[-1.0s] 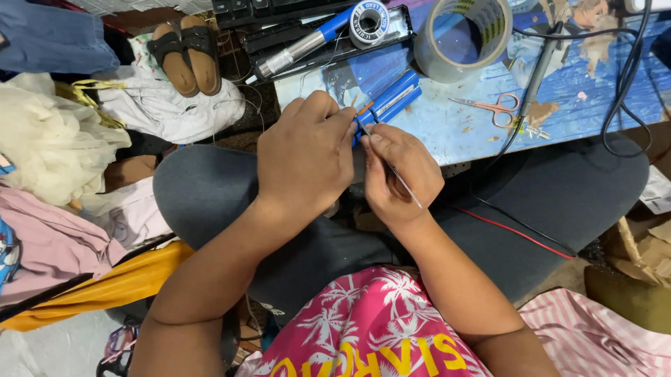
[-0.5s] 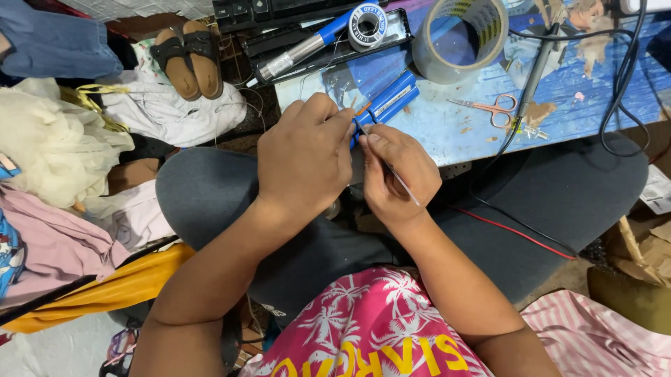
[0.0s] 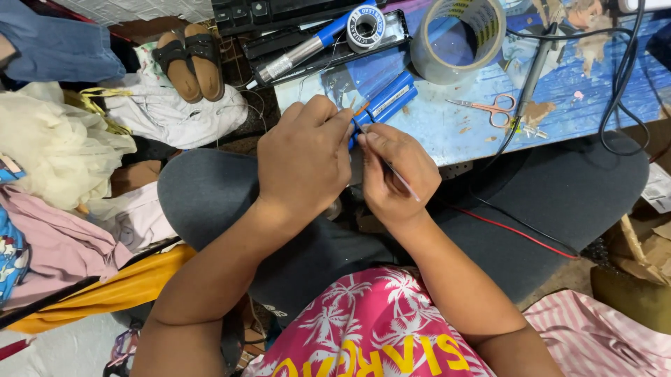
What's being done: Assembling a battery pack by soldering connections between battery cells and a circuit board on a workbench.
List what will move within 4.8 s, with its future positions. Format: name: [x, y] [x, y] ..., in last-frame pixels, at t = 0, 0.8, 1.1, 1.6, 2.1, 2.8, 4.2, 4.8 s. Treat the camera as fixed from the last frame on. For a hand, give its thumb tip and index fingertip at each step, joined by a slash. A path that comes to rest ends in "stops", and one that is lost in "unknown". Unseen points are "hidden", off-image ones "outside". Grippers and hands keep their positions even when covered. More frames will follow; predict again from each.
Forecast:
metal tweezers: [397, 176] [397, 175] [397, 176] [396, 176] [395, 174] [409, 160] [463, 125] [460, 125]
left hand: [343, 129]/[346, 125] [345, 124]/[348, 119] [344, 124]/[346, 121] [345, 124]/[346, 121] [345, 124]/[345, 120] [344, 125]/[346, 114] [342, 126]/[344, 104] [345, 125]/[345, 102]
right hand: [366, 139]/[369, 141] [364, 138]/[368, 138] [362, 139]/[366, 140] [364, 139]/[367, 141] [361, 136]/[367, 139] [368, 131]/[377, 134] [449, 135]/[462, 122] [452, 180]/[487, 94]

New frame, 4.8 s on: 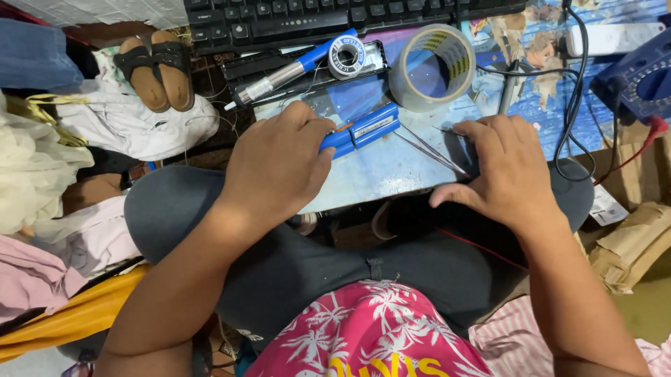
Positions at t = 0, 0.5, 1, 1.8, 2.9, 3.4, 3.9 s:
yellow-handled soldering iron: hidden hidden hidden outside [468, 97] [440, 105] [438, 105]
right hand: [430, 205]/[461, 125] [553, 31]/[584, 11] outside outside [502, 79]/[471, 70] [479, 84]/[437, 84] [476, 83]/[434, 84]

